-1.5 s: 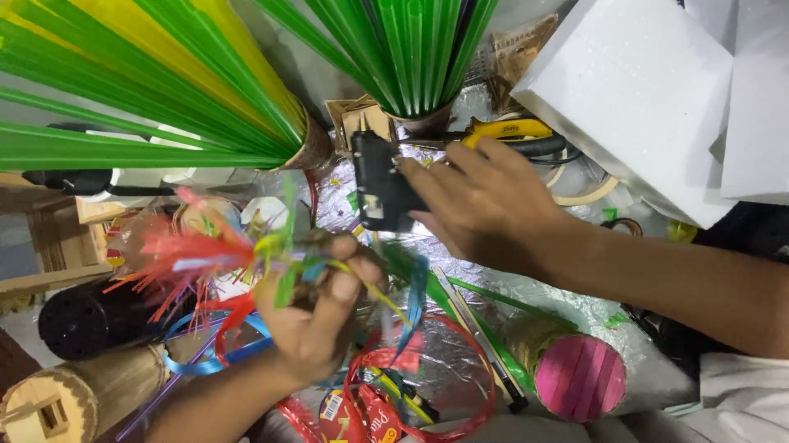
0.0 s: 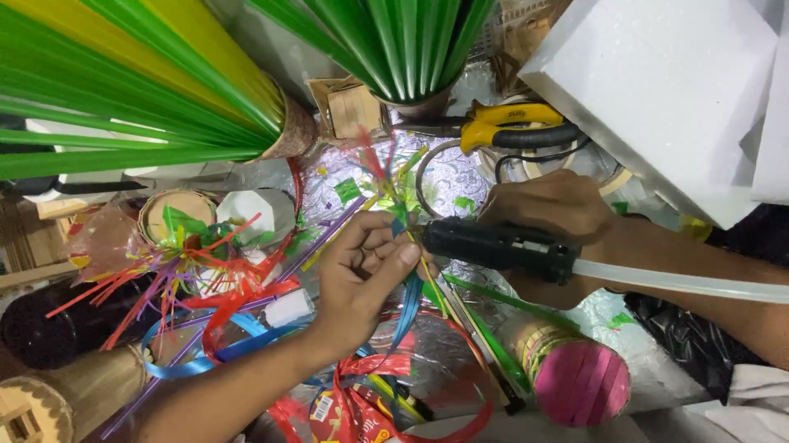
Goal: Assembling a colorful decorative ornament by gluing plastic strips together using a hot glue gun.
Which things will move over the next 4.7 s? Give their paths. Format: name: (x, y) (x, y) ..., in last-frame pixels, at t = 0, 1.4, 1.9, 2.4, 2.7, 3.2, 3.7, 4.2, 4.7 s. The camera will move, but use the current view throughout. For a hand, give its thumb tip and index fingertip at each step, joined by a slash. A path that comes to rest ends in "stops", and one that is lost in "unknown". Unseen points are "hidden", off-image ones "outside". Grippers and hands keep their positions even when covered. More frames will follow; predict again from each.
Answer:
left hand: (411, 252)/(401, 231) (412, 250)/(402, 239) (411, 249)/(403, 242) (409, 246)/(404, 240) (407, 248)/(405, 241) (407, 248)/(401, 243) (407, 249)/(400, 247) stops
right hand: (484, 245)/(483, 239) (505, 200)/(517, 215) (502, 231)/(500, 233) (505, 233)/(502, 234) (506, 225)/(498, 239) (519, 245)/(502, 239) (495, 229)/(492, 230) (490, 223)/(491, 224) (492, 219)/(492, 225)

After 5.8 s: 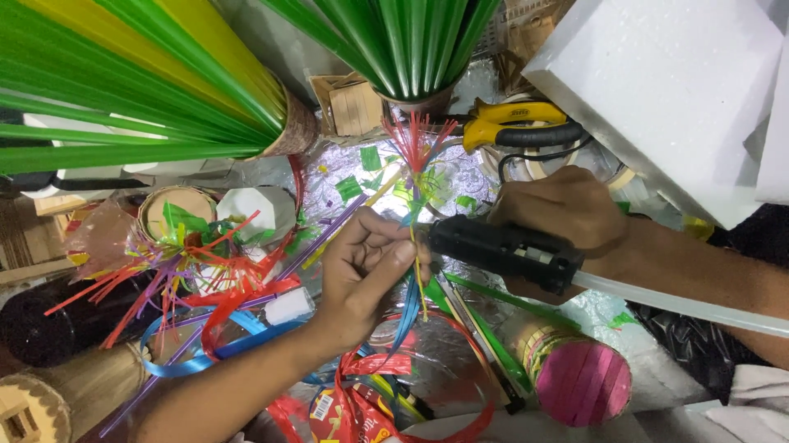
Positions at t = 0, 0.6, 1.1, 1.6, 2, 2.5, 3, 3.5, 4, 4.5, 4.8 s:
black hot glue gun: (505, 250) (505, 250) (505, 250) (505, 251) (508, 244) (510, 241) (512, 243) (522, 249) (564, 172) (507, 196) (426, 222)
plastic strip flower with red tuft and yellow stem: (417, 199) (417, 200) (418, 199) (418, 200) (418, 200) (419, 199) (421, 199) (403, 193) (371, 197) (352, 199) (324, 210)
left hand: (410, 250)/(406, 246) (411, 249)/(407, 246) (410, 250)/(406, 246) (411, 250)/(407, 246) (410, 250)/(406, 246) (410, 249)/(408, 245) (411, 250)/(408, 244) (398, 249)/(391, 246) (371, 255)/(363, 251) (359, 260)/(347, 254) (342, 281)/(322, 272)
right hand: (499, 229)/(495, 232) (500, 231)/(499, 233) (492, 229)/(498, 228) (507, 224)/(502, 230) (519, 213)/(508, 225) (509, 207)/(507, 231) (507, 204)/(504, 231) (509, 224)/(486, 223) (514, 224)/(506, 217) (483, 206)/(491, 198) (457, 242)/(442, 187)

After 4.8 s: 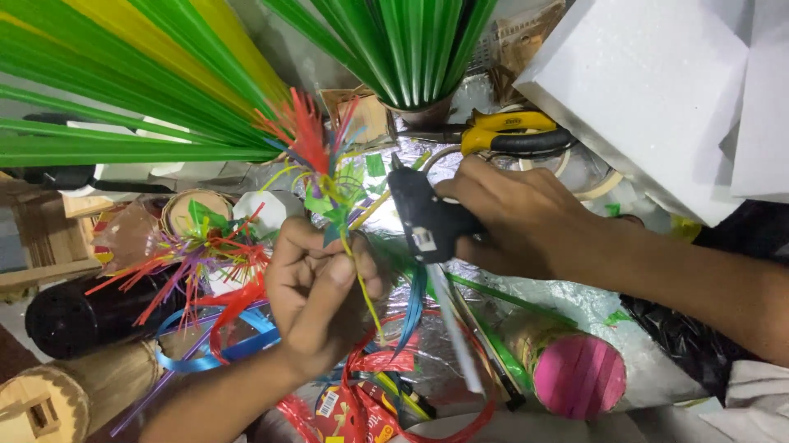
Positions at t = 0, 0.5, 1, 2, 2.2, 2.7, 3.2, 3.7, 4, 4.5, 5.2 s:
black hot glue gun: (425, 219) (380, 186) (385, 176) (389, 168) (389, 168) (367, 158) stops
plastic strip flower with red tuft and yellow stem: (333, 203) (339, 201) (346, 197) (350, 193) (352, 193) (419, 214) (443, 223) (428, 220) (421, 223) (435, 215) (435, 206)
left hand: (349, 266)/(330, 259) (350, 264)/(332, 253) (354, 258)/(338, 251) (358, 254)/(345, 249) (360, 253)/(347, 248) (403, 267)/(396, 262) (415, 270)/(412, 264) (427, 268)/(415, 248) (432, 266)/(420, 251) (426, 264)/(418, 244) (427, 253)/(426, 232)
right hand: (454, 238)/(440, 188) (381, 202)/(390, 161) (416, 186)/(397, 175) (443, 179)/(399, 156) (426, 177)/(405, 161) (438, 242)/(444, 238) (441, 259)/(439, 243) (438, 248)/(443, 238) (437, 247)/(439, 233) (442, 245)/(456, 242) (438, 234)/(472, 238)

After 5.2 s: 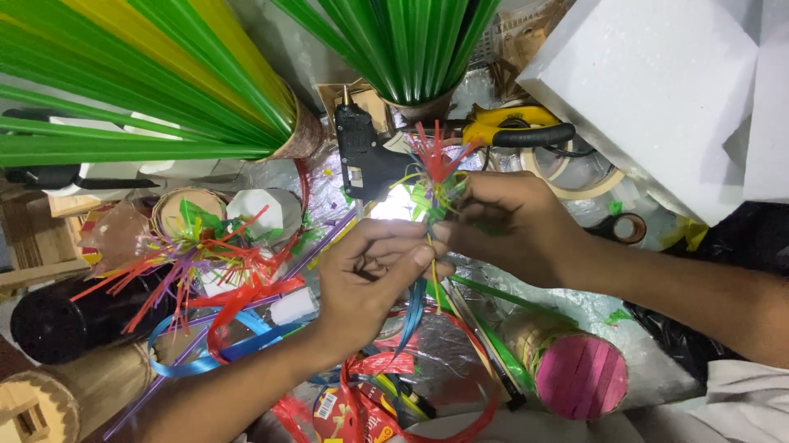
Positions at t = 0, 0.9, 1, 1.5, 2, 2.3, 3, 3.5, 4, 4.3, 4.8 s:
plastic strip flower with red tuft and yellow stem: (435, 206) (378, 211) (378, 211) (376, 208) (376, 212) (407, 183) (400, 210) (417, 184) (398, 230) stops
left hand: (428, 254)/(426, 232) (417, 244)/(389, 243) (417, 241)/(401, 238) (411, 234)/(383, 245) (408, 232)/(392, 241) (392, 233)/(400, 214) (369, 225)/(383, 223) (411, 264)/(425, 272) (394, 245)/(406, 249) (406, 249)/(413, 254) (411, 248)/(417, 254)
right hand: (439, 234)/(473, 238) (428, 248)/(413, 217) (428, 249)/(411, 216) (488, 178)/(458, 186) (426, 267)/(448, 260) (440, 245)/(442, 253) (442, 266)/(485, 283) (457, 254)/(492, 281) (452, 273)/(511, 289) (448, 272)/(512, 290) (437, 271)/(490, 290)

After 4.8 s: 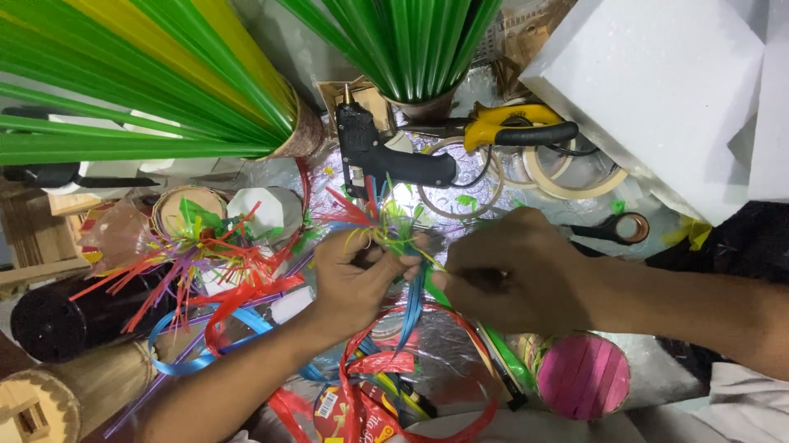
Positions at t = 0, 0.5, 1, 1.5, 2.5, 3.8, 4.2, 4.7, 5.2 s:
plastic strip flower with red tuft and yellow stem: (394, 233) (396, 233) (395, 240) (396, 229) (399, 238) (418, 256) (422, 257) stops
left hand: (413, 248)/(419, 254) (398, 269)/(386, 182) (419, 260)/(393, 211) (412, 239)/(397, 230) (407, 239)/(393, 223) (428, 257)/(412, 255) (429, 260)/(414, 257) (430, 257)/(418, 251) (425, 262)/(419, 245)
right hand: (439, 272)/(493, 291) (448, 252)/(500, 277) (455, 230)/(496, 257) (437, 244)/(444, 230) (450, 219)/(458, 232) (456, 258)/(445, 245) (450, 257)/(445, 249) (449, 257)/(445, 245) (452, 263)/(446, 241)

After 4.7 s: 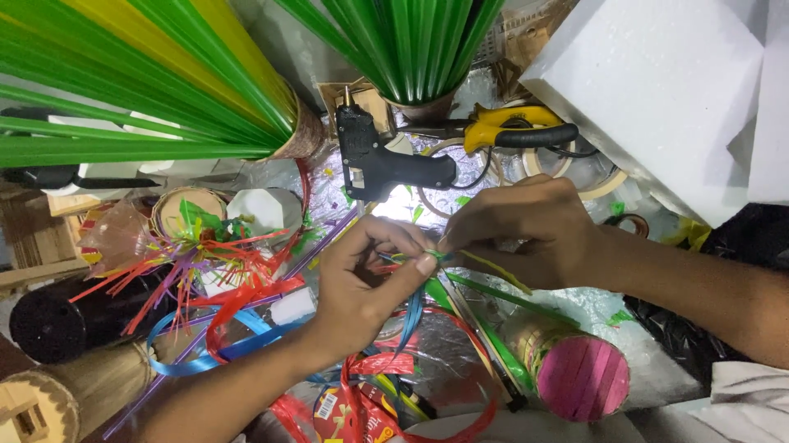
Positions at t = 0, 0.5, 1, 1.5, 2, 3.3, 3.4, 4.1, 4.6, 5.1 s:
plastic strip flower with red tuft and yellow stem: (422, 256) (425, 256) (423, 260) (425, 261) (430, 280) (424, 265) (424, 263) (419, 261) stops
left hand: (430, 259)/(418, 253) (425, 264)/(419, 247) (440, 266)/(428, 251) (436, 264)/(429, 252) (446, 280)/(434, 271) (443, 283)/(425, 251) (436, 266)/(429, 256) (432, 263)/(430, 265) (429, 265)/(427, 258) (431, 262)/(424, 261)
right hand: (449, 259)/(445, 247) (452, 265)/(446, 243) (453, 265)/(443, 252) (449, 266)/(441, 249) (451, 277)/(446, 266) (454, 279)/(448, 249) (447, 264)/(443, 253) (446, 283)/(441, 280) (444, 272)/(439, 264) (450, 266)/(441, 255)

